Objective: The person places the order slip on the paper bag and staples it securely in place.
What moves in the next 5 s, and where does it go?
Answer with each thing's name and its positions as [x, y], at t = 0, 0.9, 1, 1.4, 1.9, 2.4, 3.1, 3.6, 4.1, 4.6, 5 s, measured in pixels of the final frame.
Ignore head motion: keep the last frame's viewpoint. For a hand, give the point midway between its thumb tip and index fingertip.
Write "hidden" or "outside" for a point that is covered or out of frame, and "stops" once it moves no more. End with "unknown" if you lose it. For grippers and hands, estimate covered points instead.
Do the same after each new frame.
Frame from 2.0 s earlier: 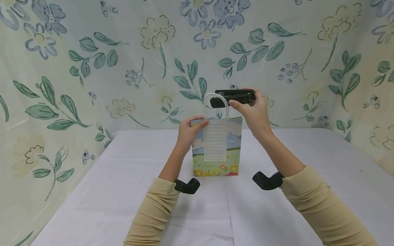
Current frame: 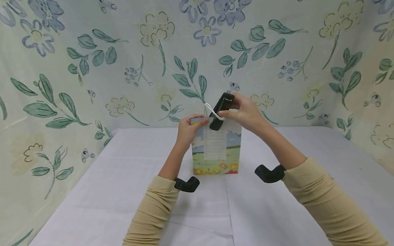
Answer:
left hand: [211, 118] [210, 118] [210, 119] [211, 118] [213, 118] [216, 123] stops
right hand: [225, 108] [222, 107] [222, 107] [221, 106] [222, 106] [222, 106] [223, 101] [223, 116] stops

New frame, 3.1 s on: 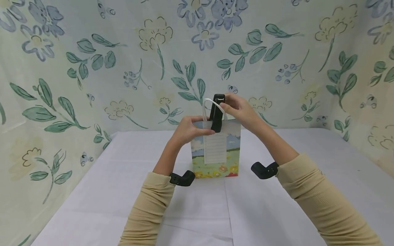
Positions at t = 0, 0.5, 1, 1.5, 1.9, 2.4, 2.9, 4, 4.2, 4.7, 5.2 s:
right hand: [221, 104] [221, 119] [220, 121] [219, 121] [219, 121] [219, 121] [219, 120] [220, 120] [220, 120] [221, 120] [222, 115]

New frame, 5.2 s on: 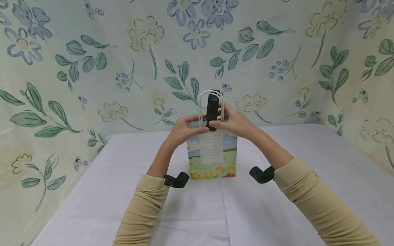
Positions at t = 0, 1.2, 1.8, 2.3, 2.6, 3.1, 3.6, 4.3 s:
black stapler: [212, 111] [218, 109] [219, 110] [222, 106] [228, 103] [242, 103] [250, 106] [259, 116]
left hand: [210, 123] [211, 123] [210, 123] [208, 122] [207, 122] [204, 121] [202, 122] [201, 126]
right hand: [215, 114] [225, 101] [223, 105] [228, 100] [235, 97] [250, 95] [261, 99] [270, 108]

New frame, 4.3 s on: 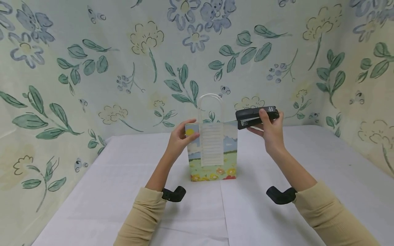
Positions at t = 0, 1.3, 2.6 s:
black stapler: [257, 117] [263, 129] [268, 147]
left hand: [200, 127] [192, 131] [190, 138]
right hand: [268, 110] [274, 127] [277, 147]

